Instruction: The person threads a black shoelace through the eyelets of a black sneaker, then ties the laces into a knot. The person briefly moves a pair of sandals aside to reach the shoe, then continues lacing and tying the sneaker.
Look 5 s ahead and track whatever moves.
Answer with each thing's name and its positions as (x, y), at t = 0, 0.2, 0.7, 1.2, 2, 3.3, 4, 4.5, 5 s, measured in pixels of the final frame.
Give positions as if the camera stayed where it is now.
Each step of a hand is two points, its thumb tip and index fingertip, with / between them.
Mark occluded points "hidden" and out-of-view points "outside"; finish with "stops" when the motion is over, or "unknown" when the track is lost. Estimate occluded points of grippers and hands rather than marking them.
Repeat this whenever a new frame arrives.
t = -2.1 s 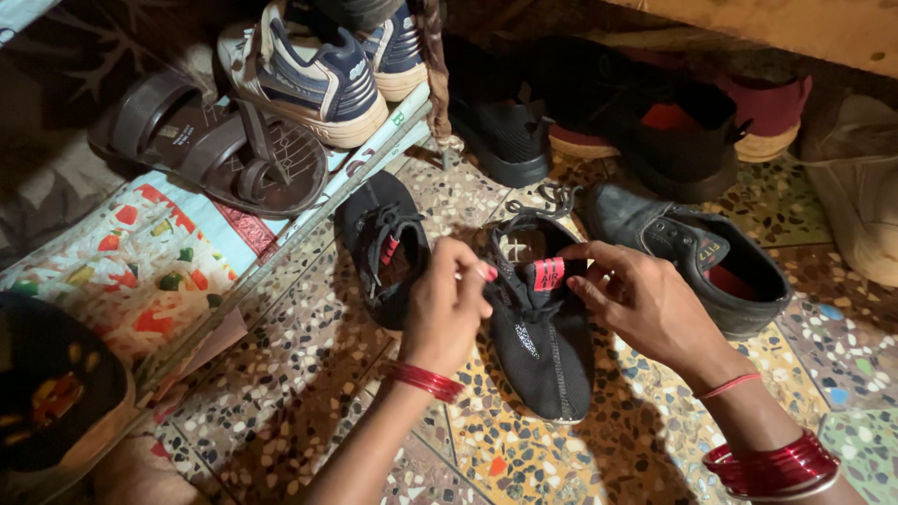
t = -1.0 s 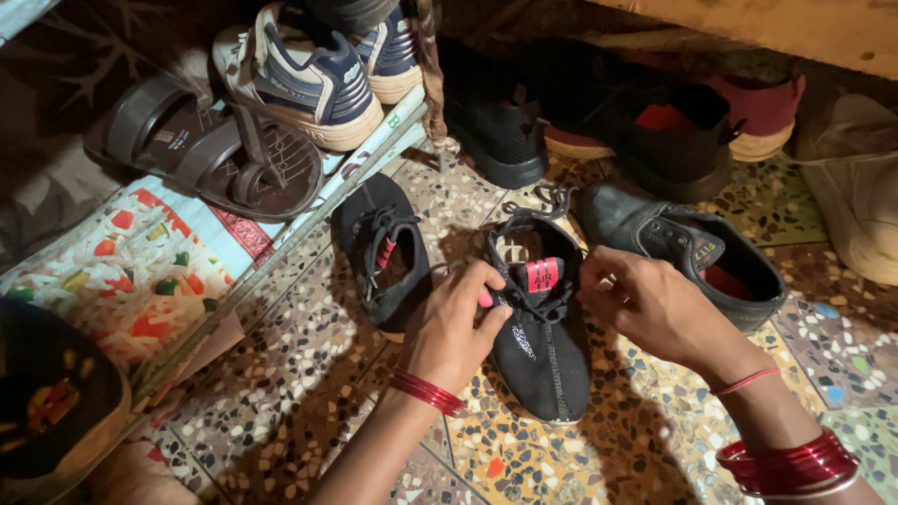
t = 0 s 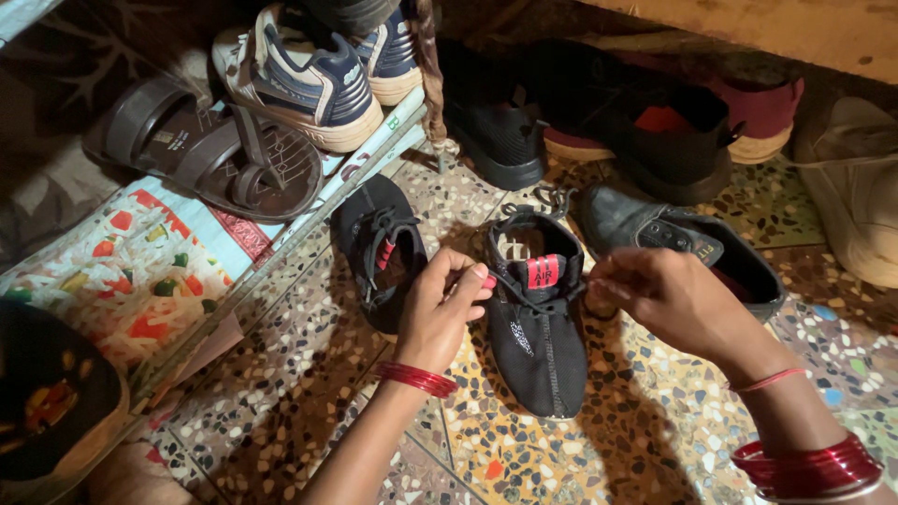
black shoelace: (536, 304) (534, 302) (536, 304) (538, 298) (562, 269) (565, 246) (536, 295) (521, 297) (514, 299)
left hand: (479, 268)/(478, 279) (477, 258)/(480, 271) (498, 305)/(482, 315) (554, 316)/(549, 292) (527, 294)/(515, 309) (511, 308)/(499, 283) (495, 310)/(504, 316) (511, 303)/(506, 282) (502, 299)/(498, 292)
right hand: (595, 289)/(599, 284) (603, 267)/(602, 269) (609, 256)/(617, 260) (563, 301)/(563, 292) (706, 187)/(711, 190) (845, 138)/(845, 149) (585, 234)/(575, 231) (537, 289)/(531, 280) (533, 300)/(529, 290)

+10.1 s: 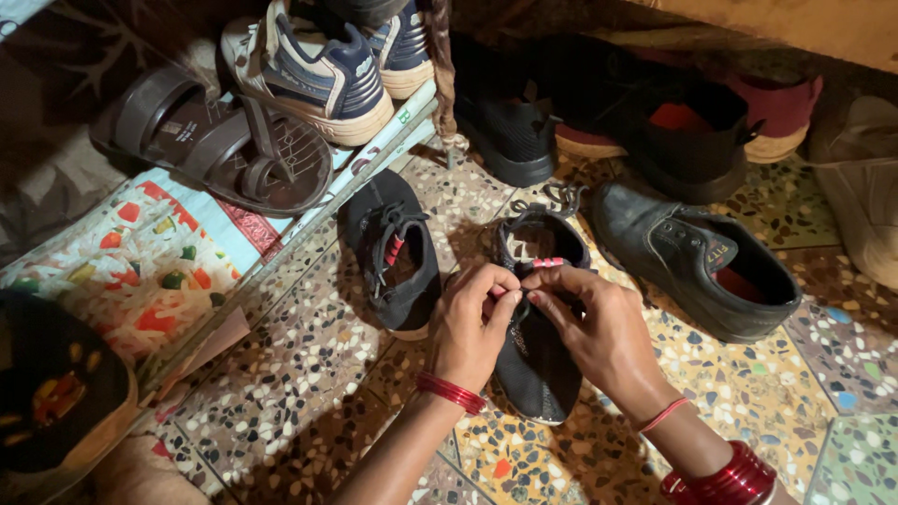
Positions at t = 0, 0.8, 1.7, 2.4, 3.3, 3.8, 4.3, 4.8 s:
black sneaker with red tongue label: (539, 320) (547, 322) (558, 339) (564, 345) (562, 336) stops
black shoelace: (523, 297) (538, 297) (548, 342) (553, 345) (550, 333) stops
left hand: (516, 293)/(512, 287) (523, 308)/(522, 279) (534, 299)/(525, 285) (525, 350)/(556, 319) (538, 322)/(544, 315) (537, 321)/(545, 316) (540, 320)/(547, 311) (538, 318)/(538, 309)
right hand: (533, 298)/(533, 282) (565, 285)/(550, 285) (563, 326)/(557, 324) (574, 349)/(572, 340) (576, 330)/(572, 335) (570, 332)/(571, 332) (569, 328)/(571, 333) (567, 332)/(566, 325)

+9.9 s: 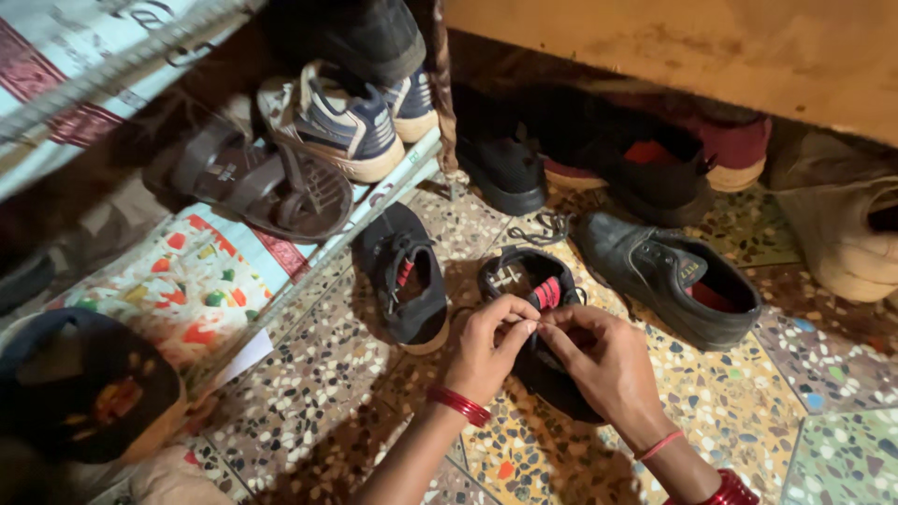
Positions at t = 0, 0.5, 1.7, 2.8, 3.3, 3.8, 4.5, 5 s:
black sneaker with red tongue label: (543, 334) (536, 349) (506, 344) stops
black shoelace: (537, 327) (529, 314) (603, 346) stops
brown toe-loop sandal: (250, 182) (250, 182) (250, 182) (257, 204) (268, 197) (274, 212) (300, 196) (296, 221)
brown toe-loop sandal: (22, 285) hidden hidden hidden (87, 221) (38, 256) (185, 316) (212, 281)
left hand: (531, 323)/(531, 315) (522, 333)/(518, 299) (380, 315)/(369, 290) (166, 264)/(177, 265) (322, 227)/(275, 202) (208, 227)/(194, 208) (248, 255)/(208, 202) (247, 244)/(218, 231)
right hand: (548, 331)/(550, 327) (535, 325)/(535, 309) (394, 344)/(382, 317) (289, 289)/(289, 263) (317, 241)/(324, 208) (285, 227)/(297, 221) (290, 146)/(284, 166) (309, 274)/(316, 210)

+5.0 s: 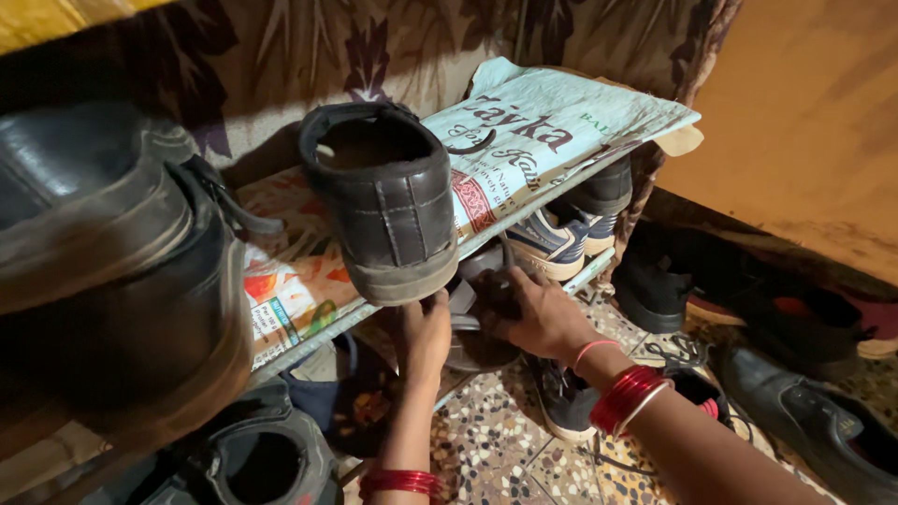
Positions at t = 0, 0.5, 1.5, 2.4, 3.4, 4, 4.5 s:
brown toe-loop sandal: (502, 281) (511, 291) (784, 363) hidden hidden hidden hidden
brown toe-loop sandal: (463, 320) (468, 317) (733, 388) hidden outside hidden hidden
left hand: (439, 286)/(408, 268) (502, 318)/(465, 262) (790, 454)/(772, 414) unknown
right hand: (496, 327)/(507, 273) (503, 333)/(511, 296) (829, 449)/(843, 401) unknown

